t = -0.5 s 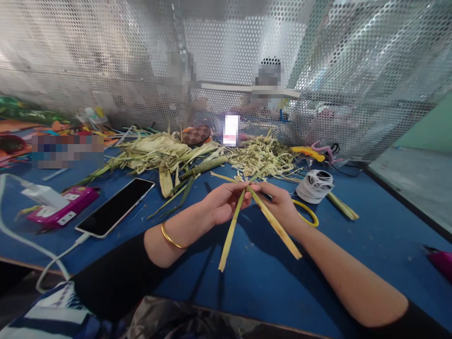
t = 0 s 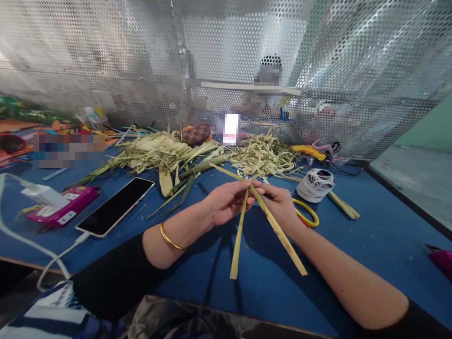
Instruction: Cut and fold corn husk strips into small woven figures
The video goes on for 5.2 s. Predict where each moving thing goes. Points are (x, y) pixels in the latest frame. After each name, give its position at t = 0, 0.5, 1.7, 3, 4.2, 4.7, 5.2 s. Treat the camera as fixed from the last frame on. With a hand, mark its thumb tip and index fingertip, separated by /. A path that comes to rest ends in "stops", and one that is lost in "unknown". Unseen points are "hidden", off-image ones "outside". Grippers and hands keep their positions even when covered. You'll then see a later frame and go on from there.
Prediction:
woven corn husk strip figure: (249, 186) (248, 189) (253, 203) (240, 190) (247, 186) (246, 187) (262, 192)
left hand: (250, 183)/(259, 185) (250, 183)/(258, 188) (265, 203)/(265, 210) (247, 184)/(252, 188) (255, 190)/(254, 188) (253, 187)/(245, 187) (269, 203)/(264, 209)
right hand: (252, 193)/(250, 200) (255, 190)/(253, 195) (257, 188)/(258, 186) (238, 217)/(233, 210) (255, 185)/(261, 196) (255, 201)/(248, 205) (264, 184)/(272, 193)

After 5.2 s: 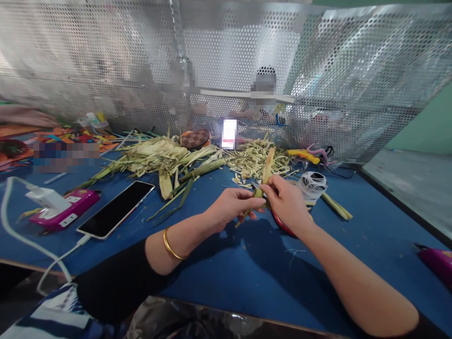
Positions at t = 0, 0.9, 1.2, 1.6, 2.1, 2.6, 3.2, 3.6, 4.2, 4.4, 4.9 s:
woven corn husk strip figure: (258, 194) (240, 186) (243, 188) (246, 188) (251, 192) (252, 198) (270, 221) (274, 229) (259, 202) (255, 198) (246, 190)
left hand: (265, 204)/(261, 210) (244, 184)/(242, 185) (249, 189)/(240, 186) (251, 193)/(247, 194) (255, 198)/(251, 199) (265, 204)/(261, 208) (277, 238)/(272, 245) (281, 246)/(276, 254) (271, 214)/(266, 221) (266, 204)/(263, 210) (260, 195)/(252, 201)
right hand: (261, 186)/(268, 194) (250, 194)/(253, 203) (278, 172)/(271, 176) (262, 186)/(263, 193) (258, 194)/(259, 198) (258, 191)/(256, 190) (256, 198)/(263, 202) (276, 173)/(278, 179) (258, 190)/(257, 192) (266, 184)/(264, 187) (244, 211)/(240, 211)

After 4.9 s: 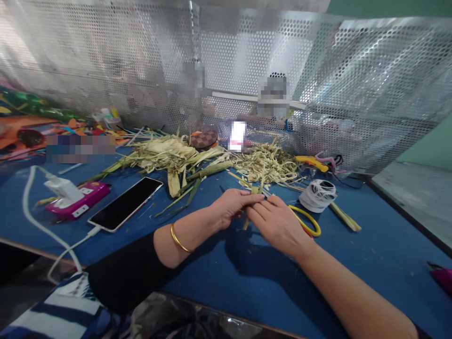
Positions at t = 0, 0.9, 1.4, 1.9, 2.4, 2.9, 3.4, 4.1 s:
woven corn husk strip figure: (254, 193) (250, 192) (251, 186) (252, 190) (259, 207) (260, 214) (265, 214) (260, 209)
left hand: (269, 199)/(260, 204) (256, 190)/(257, 194) (255, 185)/(255, 186) (259, 193)/(256, 193) (269, 202)/(267, 208) (272, 215)/(268, 217) (283, 228)/(276, 235) (270, 201)/(270, 215)
right hand: (251, 214)/(247, 214) (250, 223)/(247, 225) (258, 207)/(257, 196) (264, 201)/(268, 211) (265, 192)/(267, 201) (266, 190)/(278, 210) (260, 199)/(265, 206) (271, 207)/(267, 212)

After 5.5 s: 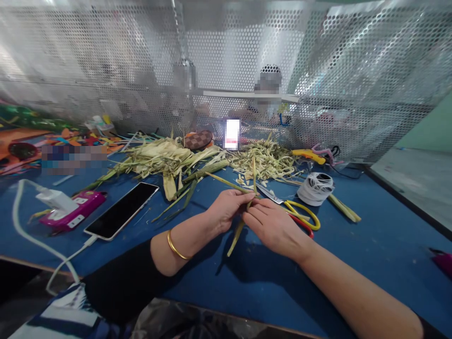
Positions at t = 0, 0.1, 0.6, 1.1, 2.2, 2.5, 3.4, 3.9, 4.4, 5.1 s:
woven corn husk strip figure: (252, 195) (250, 191) (248, 190) (248, 190) (256, 216) (260, 221) (259, 223) (244, 188) stops
left hand: (260, 194)/(258, 199) (256, 188)/(254, 195) (255, 192)/(250, 196) (258, 186)/(253, 199) (275, 224)/(268, 239) (269, 227)/(269, 239) (271, 220)/(265, 231) (252, 190)/(253, 192) (252, 194)/(252, 194) (252, 190)/(249, 198)
right hand: (247, 218)/(246, 223) (253, 211)/(248, 209) (259, 205)/(264, 218) (256, 202)/(258, 216) (251, 207)/(253, 213) (257, 201)/(262, 208) (259, 200)/(260, 197) (256, 215)/(243, 209) (248, 225)/(237, 222) (258, 202)/(258, 208)

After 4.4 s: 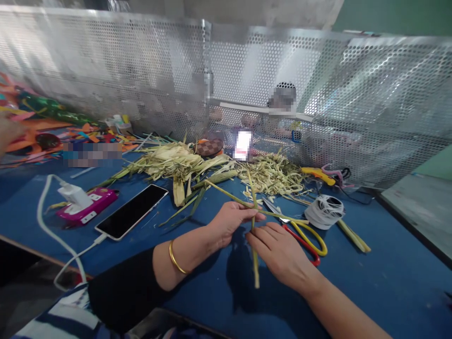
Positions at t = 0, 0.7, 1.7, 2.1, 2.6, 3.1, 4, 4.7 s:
woven corn husk strip figure: (254, 208) (253, 207) (271, 206) (266, 220) (263, 222) (264, 226) (257, 220) (255, 214)
left hand: (262, 211)/(263, 211) (263, 207)/(259, 214) (244, 194)/(244, 192) (272, 217)/(267, 223) (270, 221)/(270, 223) (269, 223)/(268, 232) (258, 215)/(264, 224) (260, 213)/(260, 213)
right hand: (256, 243)/(244, 238) (267, 220)/(266, 226) (290, 210)/(280, 210) (282, 214)/(271, 215) (282, 214)/(272, 216) (278, 219)/(270, 221) (280, 221)/(279, 226) (265, 230)/(263, 233)

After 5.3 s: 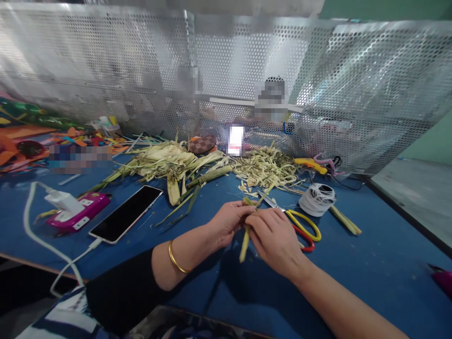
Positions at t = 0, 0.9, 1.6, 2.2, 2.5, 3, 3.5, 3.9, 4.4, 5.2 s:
woven corn husk strip figure: (249, 205) (245, 200) (261, 211) (249, 202) (246, 201) (254, 209) (257, 221) (255, 209) (246, 202) (256, 208)
left hand: (261, 211)/(260, 209) (253, 205)/(250, 201) (268, 221)/(268, 224) (256, 207)/(256, 207) (251, 205)/(249, 203) (263, 219)/(259, 219) (262, 222)/(263, 232) (258, 209)/(257, 217) (250, 200)/(249, 206) (254, 210)/(253, 214)
right hand: (252, 223)/(246, 225) (261, 219)/(250, 219) (268, 207)/(274, 217) (273, 209)/(267, 207) (256, 221)/(257, 226) (265, 211)/(255, 208) (263, 213)/(261, 217) (282, 201)/(272, 192) (276, 206)/(267, 205) (263, 212)/(264, 219)

